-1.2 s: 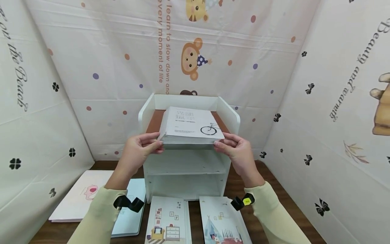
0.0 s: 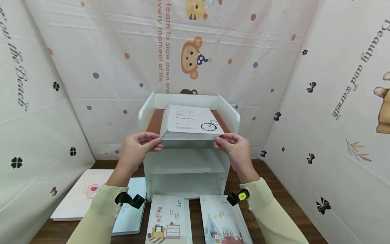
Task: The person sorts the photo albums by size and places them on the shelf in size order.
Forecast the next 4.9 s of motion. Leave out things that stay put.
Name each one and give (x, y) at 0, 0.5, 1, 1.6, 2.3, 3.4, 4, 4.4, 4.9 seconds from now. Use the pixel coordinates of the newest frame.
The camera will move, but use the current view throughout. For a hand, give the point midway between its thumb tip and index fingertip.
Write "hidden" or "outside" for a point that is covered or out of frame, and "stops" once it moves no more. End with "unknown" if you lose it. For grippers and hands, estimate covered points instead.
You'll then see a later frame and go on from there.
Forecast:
left hand: (159, 140) (161, 136) (162, 137) (161, 139) (157, 160) (158, 184) (152, 193) (147, 198) (135, 206)
right hand: (219, 138) (217, 136) (217, 136) (219, 137) (208, 153) (192, 174) (185, 189) (178, 197) (173, 201)

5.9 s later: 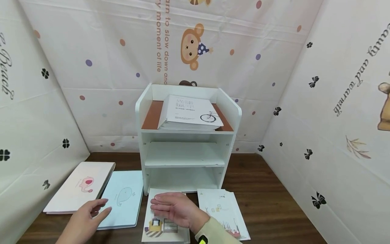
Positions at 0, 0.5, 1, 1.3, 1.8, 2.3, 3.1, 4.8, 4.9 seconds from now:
left hand: (109, 208) (103, 211) (102, 210) (103, 211) (104, 210) (102, 206) (99, 203) (90, 206) (91, 206)
right hand: (155, 200) (146, 200) (138, 200) (130, 201) (128, 203) (133, 201) (134, 198) (126, 198) (124, 198)

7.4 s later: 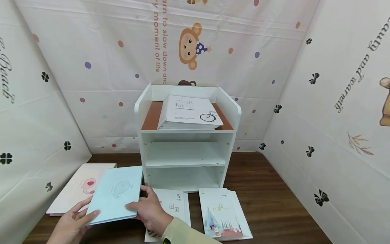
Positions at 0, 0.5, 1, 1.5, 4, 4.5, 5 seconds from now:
light blue whale album: (117, 192) (116, 194) (116, 195) (115, 196) (116, 204) (128, 199) (136, 198)
left hand: (95, 205) (92, 207) (89, 210) (88, 211) (86, 219) (99, 213) (109, 211)
right hand: (130, 199) (131, 201) (132, 201) (133, 202) (141, 213) (152, 209) (161, 207)

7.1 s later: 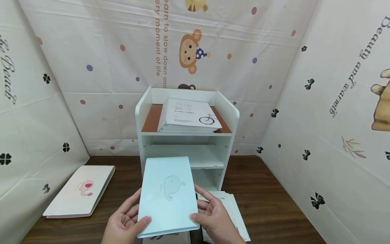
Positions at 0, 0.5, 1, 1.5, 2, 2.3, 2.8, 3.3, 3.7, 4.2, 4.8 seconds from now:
light blue whale album: (168, 192) (168, 188) (165, 184) (165, 181) (167, 176) (167, 173) (167, 169) (166, 165) (166, 162) stops
left hand: (147, 204) (147, 198) (145, 194) (145, 191) (146, 185) (146, 182) (146, 179) (146, 175) (147, 173) (146, 172) (147, 177)
right hand: (192, 202) (191, 197) (188, 194) (187, 192) (188, 188) (188, 185) (187, 180) (186, 176) (186, 174) (185, 173) (183, 177)

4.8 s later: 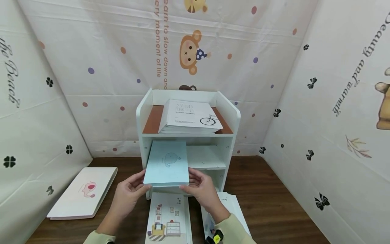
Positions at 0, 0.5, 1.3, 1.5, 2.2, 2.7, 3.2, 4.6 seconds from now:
light blue whale album: (167, 162) (167, 157) (167, 151) stops
left hand: (148, 178) (148, 175) (148, 173) (147, 173) (147, 171) (146, 173) (132, 180) (103, 192)
right hand: (184, 178) (185, 176) (186, 172) (186, 172) (186, 172) (181, 175) (169, 184) (145, 197)

